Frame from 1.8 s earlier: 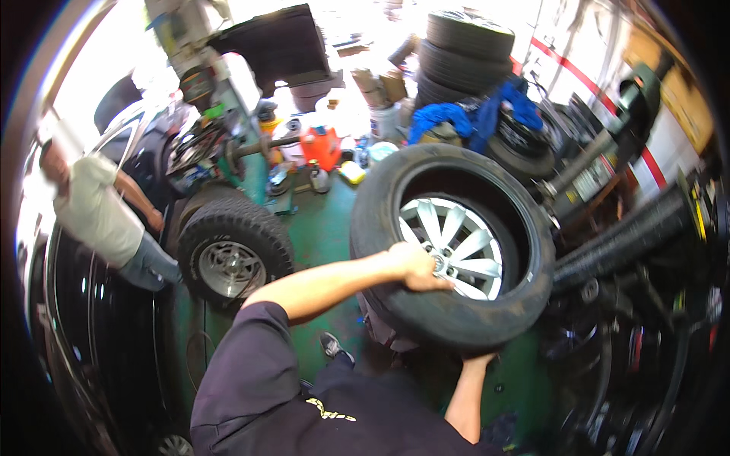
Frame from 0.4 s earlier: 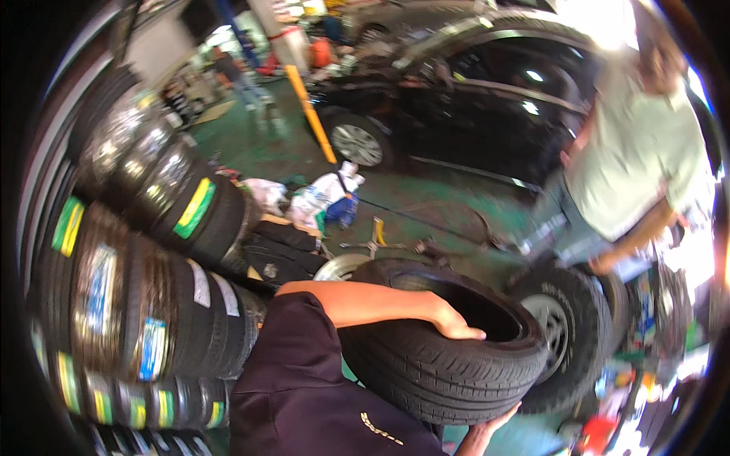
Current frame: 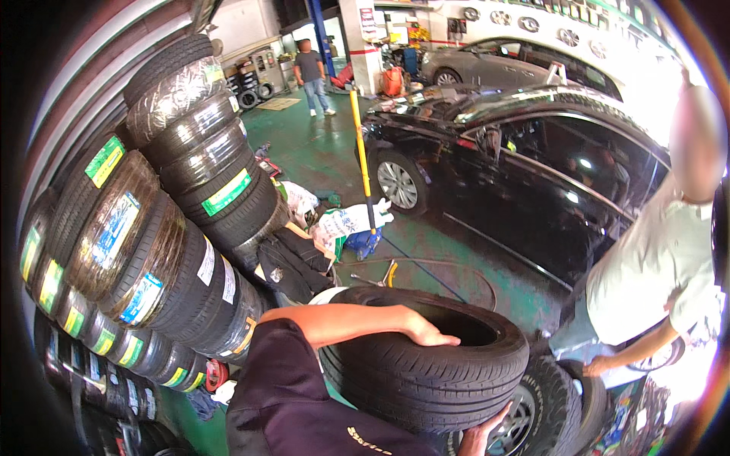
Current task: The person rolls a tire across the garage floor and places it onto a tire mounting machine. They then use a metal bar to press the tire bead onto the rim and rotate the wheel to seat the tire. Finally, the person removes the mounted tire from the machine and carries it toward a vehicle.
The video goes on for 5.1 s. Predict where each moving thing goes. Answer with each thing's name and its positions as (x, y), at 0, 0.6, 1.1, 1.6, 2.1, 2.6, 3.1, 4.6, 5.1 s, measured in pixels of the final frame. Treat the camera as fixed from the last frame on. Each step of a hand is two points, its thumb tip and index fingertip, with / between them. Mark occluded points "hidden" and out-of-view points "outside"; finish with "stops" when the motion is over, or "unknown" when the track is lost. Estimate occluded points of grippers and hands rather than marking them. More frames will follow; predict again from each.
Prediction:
black rubber tire without rim: (424, 358) (446, 300) (494, 284) (524, 277) (537, 269) (543, 271) (541, 289) hidden hidden
left hand: (461, 343)/(444, 346) (453, 268)/(449, 280) (511, 249)/(499, 261) (539, 262)/(528, 268) (538, 281)/(542, 265) (530, 287)/(528, 284) (377, 352)/(377, 359) (241, 180)/(229, 166) (298, 139)/(292, 142)
right hand: (511, 404)/(494, 386) (517, 332)/(500, 326) (549, 286)/(534, 285) (563, 305)/(554, 300) (550, 276)/(561, 280) (547, 282)/(568, 282) (557, 300)/(571, 300) (385, 190)/(388, 194) (350, 165)/(353, 169)

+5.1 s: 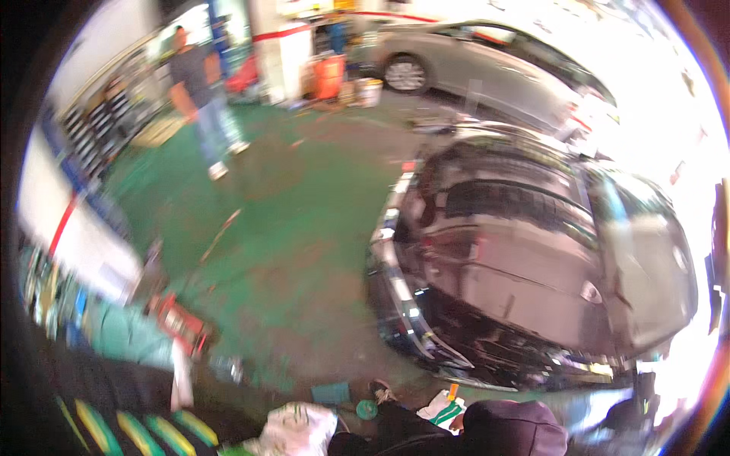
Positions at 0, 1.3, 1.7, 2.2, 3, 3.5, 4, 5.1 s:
left hand: (287, 409)/(266, 404) (161, 269)/(162, 275) (145, 193)/(146, 197) (134, 185)/(134, 190) (115, 144)/(116, 147) (118, 151)/(118, 153) (103, 144)/(103, 146) (78, 157)/(77, 159)
right hand: (409, 398)/(411, 396) (221, 186)/(222, 188) (191, 182)/(191, 182) (171, 141)/(172, 143) (156, 136)/(156, 137) (133, 118)/(134, 120) (129, 135)/(130, 135) (82, 164)/(82, 165)

